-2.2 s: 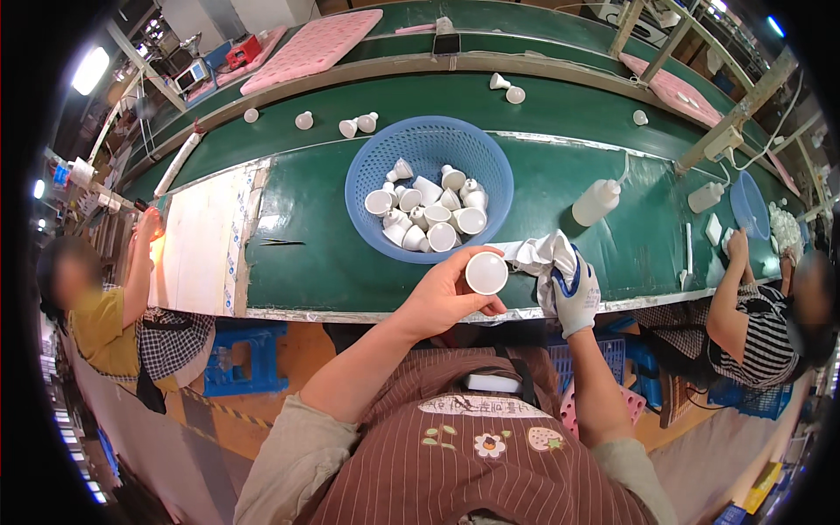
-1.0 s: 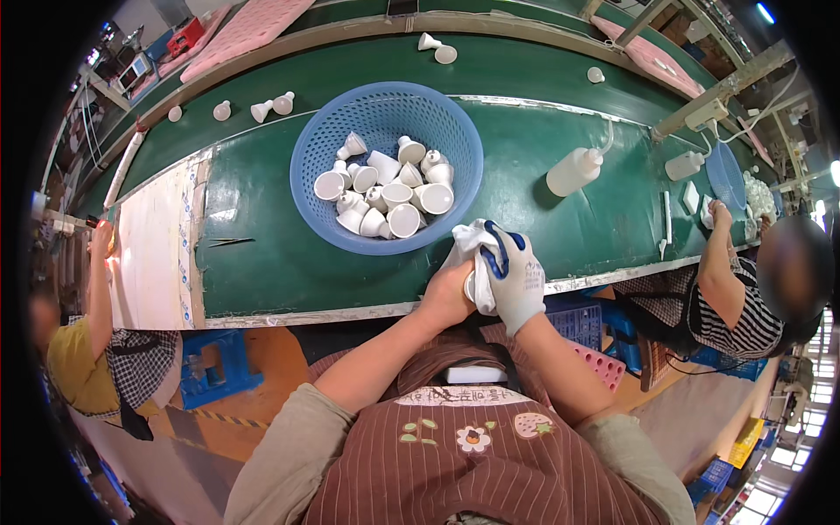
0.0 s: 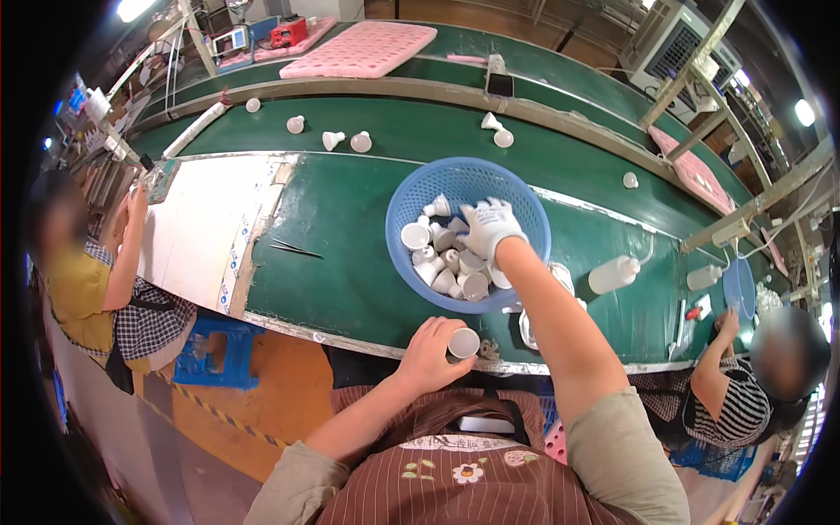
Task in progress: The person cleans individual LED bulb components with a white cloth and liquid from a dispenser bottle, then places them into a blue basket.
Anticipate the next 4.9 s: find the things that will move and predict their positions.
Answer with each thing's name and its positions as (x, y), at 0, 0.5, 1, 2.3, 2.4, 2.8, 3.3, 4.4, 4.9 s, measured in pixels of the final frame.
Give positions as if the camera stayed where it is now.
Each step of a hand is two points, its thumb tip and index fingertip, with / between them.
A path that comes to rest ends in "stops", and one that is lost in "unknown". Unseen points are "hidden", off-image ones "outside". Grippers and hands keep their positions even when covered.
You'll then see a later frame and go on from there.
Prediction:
white cloth: (551, 299) (551, 299) (551, 299) (551, 299) (551, 299) (551, 299) (551, 299) (559, 336) (544, 325)
small white sponge pad: (458, 226) (509, 246) (483, 342) (512, 321) (499, 329) (484, 322) (471, 305) (457, 200) (457, 200)
white LED bulb: (462, 344) (447, 334) (483, 348) (496, 353) (500, 360) (499, 367) (453, 339) (566, 362) (546, 214)
left hand: (469, 359)/(464, 332) (448, 349)/(447, 317) (466, 357)/(471, 327) (472, 330)/(487, 363) (474, 332)/(486, 369) (475, 335)/(488, 376) (438, 320)/(460, 343) (561, 364)/(552, 335) (538, 225)/(512, 214)
right hand: (463, 237)/(467, 212) (513, 266)/(523, 239) (489, 362)/(486, 339) (522, 349)/(526, 314) (518, 354)/(518, 320) (514, 346)/(506, 316) (489, 333)/(475, 316) (563, 342)/(565, 322) (566, 321)/(578, 304)

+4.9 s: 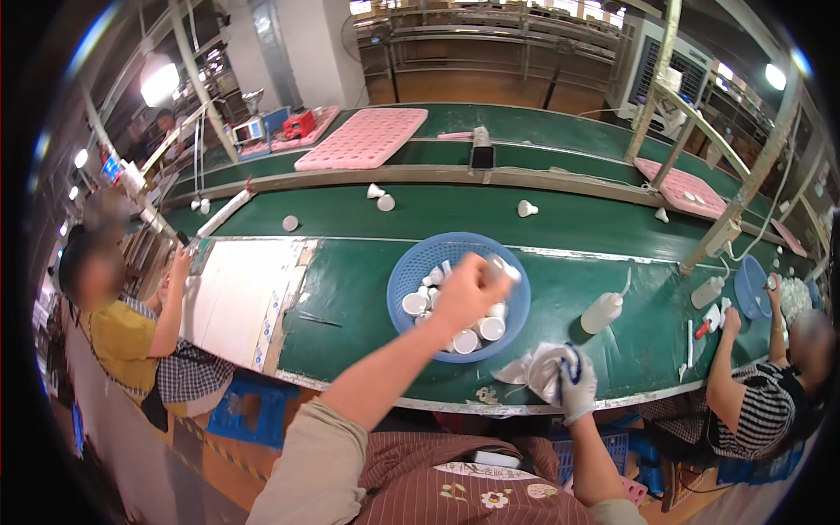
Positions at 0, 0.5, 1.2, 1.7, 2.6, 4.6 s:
white cloth: (539, 370) (529, 370) (529, 371) (523, 371) (496, 375) (524, 378)
white LED bulb: (501, 272) (298, 202) stops
white LED bulb: hidden hidden (429, 308) (436, 267) hidden (481, 398)
left hand: (510, 281)/(490, 275) (434, 281)/(425, 271) (438, 299)/(435, 291) (441, 286)/(444, 275) (517, 387)/(523, 381) (487, 402)/(488, 389)
right hand: (563, 364)/(574, 347) (547, 373)/(557, 354) (546, 372)/(556, 352) (541, 372)/(553, 351) (509, 385)/(512, 360) (541, 369)/(549, 351)

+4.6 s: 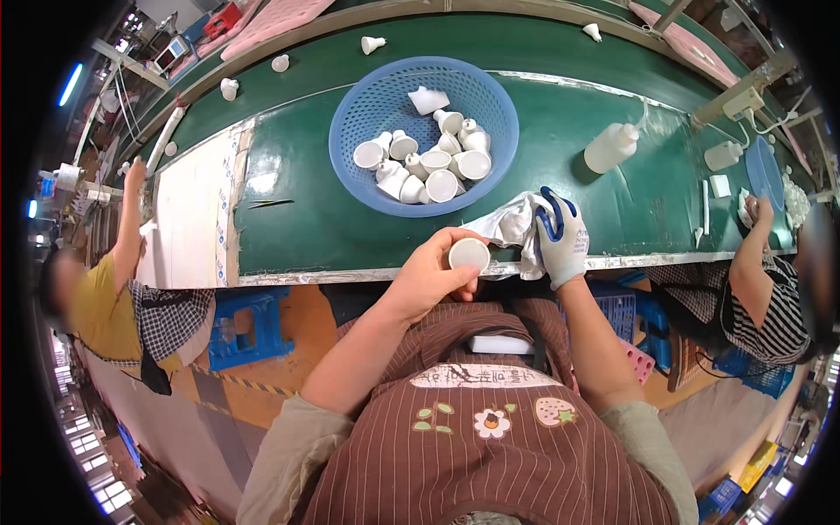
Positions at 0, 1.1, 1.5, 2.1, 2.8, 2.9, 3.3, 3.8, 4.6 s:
white cloth: (520, 227) (516, 226) (516, 226) (516, 226) (512, 226) (512, 227) (513, 221) (505, 260) (547, 188)
white LED bulb: (469, 257) (461, 245) (446, 238) (445, 258) (448, 262) (448, 261) (449, 255) (475, 262) (449, 245)
left hand: (476, 262)/(476, 245) (470, 258)/(468, 232) (458, 244)/(462, 225) (450, 248)/(458, 249) (441, 250)/(458, 252) (442, 250)/(458, 251) (450, 242)/(462, 246) (463, 236)/(485, 227) (450, 258)/(443, 219)

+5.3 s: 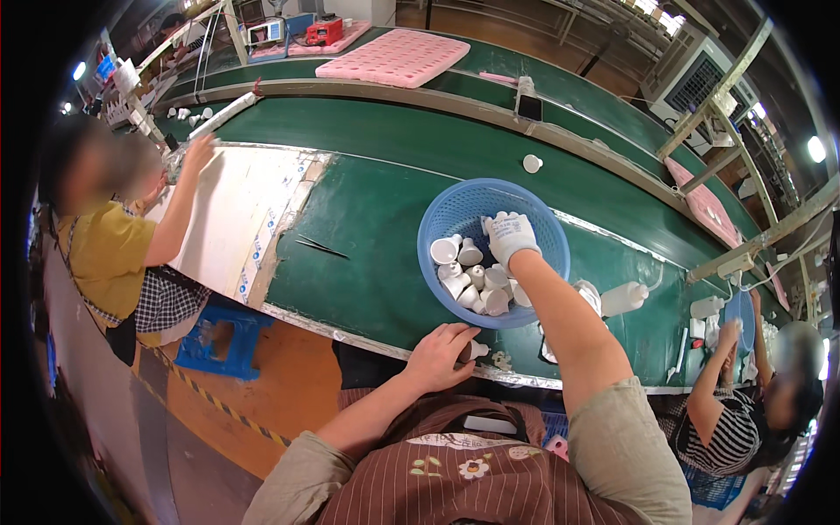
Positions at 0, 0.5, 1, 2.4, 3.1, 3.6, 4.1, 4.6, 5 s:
white cloth: (584, 302) (584, 302) (584, 302) (584, 302) (584, 302) (584, 302) (538, 356) (549, 354) (546, 348)
small white sponge pad: (487, 226) (530, 259) (496, 268) (531, 339) (519, 340) (494, 289) stops
white LED bulb: (474, 350) (476, 343) (484, 353) (537, 360) (525, 368) (497, 358) (571, 376) (539, 187) (467, 127)
left hand: (473, 362)/(477, 330) (468, 360)/(469, 328) (470, 363)/(469, 333) (502, 340)/(510, 359) (496, 335)/(500, 382) (465, 334)/(489, 359) (556, 368)/(550, 370) (530, 186)/(520, 203) (489, 244)/(486, 234)
right hand: (492, 238)/(491, 225) (542, 280)/(541, 257) (496, 298)/(495, 274) (536, 367)/(534, 349) (532, 361)/(535, 332) (576, 315)/(591, 289) (570, 361)/(573, 342) (582, 348)/(592, 340) (578, 345)/(589, 332)

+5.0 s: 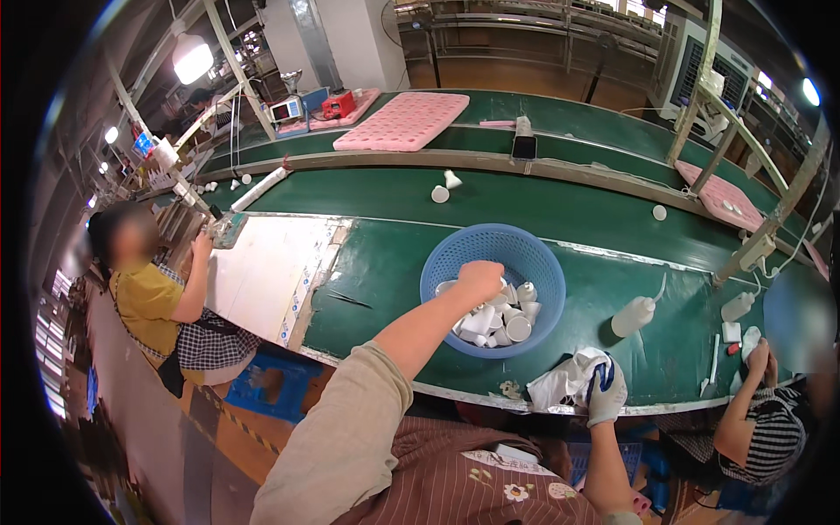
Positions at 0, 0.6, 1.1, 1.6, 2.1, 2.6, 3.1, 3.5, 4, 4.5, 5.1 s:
white cloth: (567, 379) (574, 383) (530, 377) (515, 375) (551, 376) stops
white LED bulb: (500, 285) (524, 384) (520, 390) (515, 397) (510, 404) (507, 396) (489, 388) (487, 392) (500, 385) (503, 392) (487, 377)
left hand: (500, 286)/(498, 277) (527, 399)/(537, 379) (536, 405)/(542, 390) (538, 409)/(544, 388) (523, 429)/(523, 396) (510, 395)/(522, 370) (504, 392)/(504, 384) (488, 384)/(497, 386) (496, 368)/(510, 374) (484, 362)/(513, 377) (498, 380)/(494, 367)
right hand: (599, 373)/(610, 359) (599, 378)/(609, 359) (537, 367)/(545, 351) (527, 376)/(540, 355) (573, 367)/(584, 349) stops

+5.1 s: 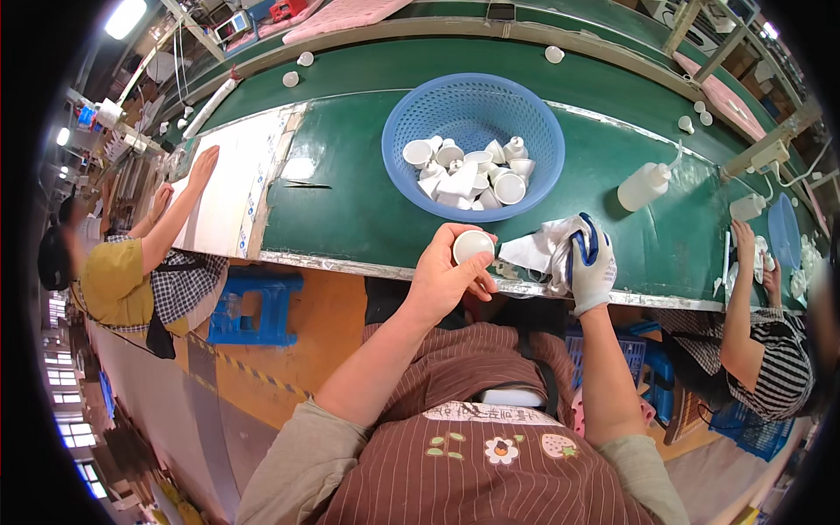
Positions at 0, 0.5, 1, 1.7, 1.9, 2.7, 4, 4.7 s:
white cloth: (545, 251) (543, 251) (544, 249) (568, 227) stops
small white sponge pad: (458, 181) (458, 181) (458, 181) (458, 181) (458, 181) (512, 246) (507, 252) (497, 151)
white LED bulb: (472, 248) (467, 256) (470, 256) (485, 263) (471, 243) (491, 273) (484, 283) (486, 276)
left hand: (487, 250)/(480, 236) (483, 256)/(480, 243) (468, 245)/(479, 247) (497, 269)/(496, 256) (468, 265)/(469, 234) (483, 294)/(478, 257) (473, 269)/(494, 298) (481, 260)/(493, 298)
right hand: (576, 238)/(585, 219) (578, 243)/(586, 221) (580, 241)/(588, 219) (556, 214)/(569, 174) (477, 201)/(476, 165) (522, 284)/(515, 254) (506, 281)/(503, 244) (508, 174)/(511, 133)

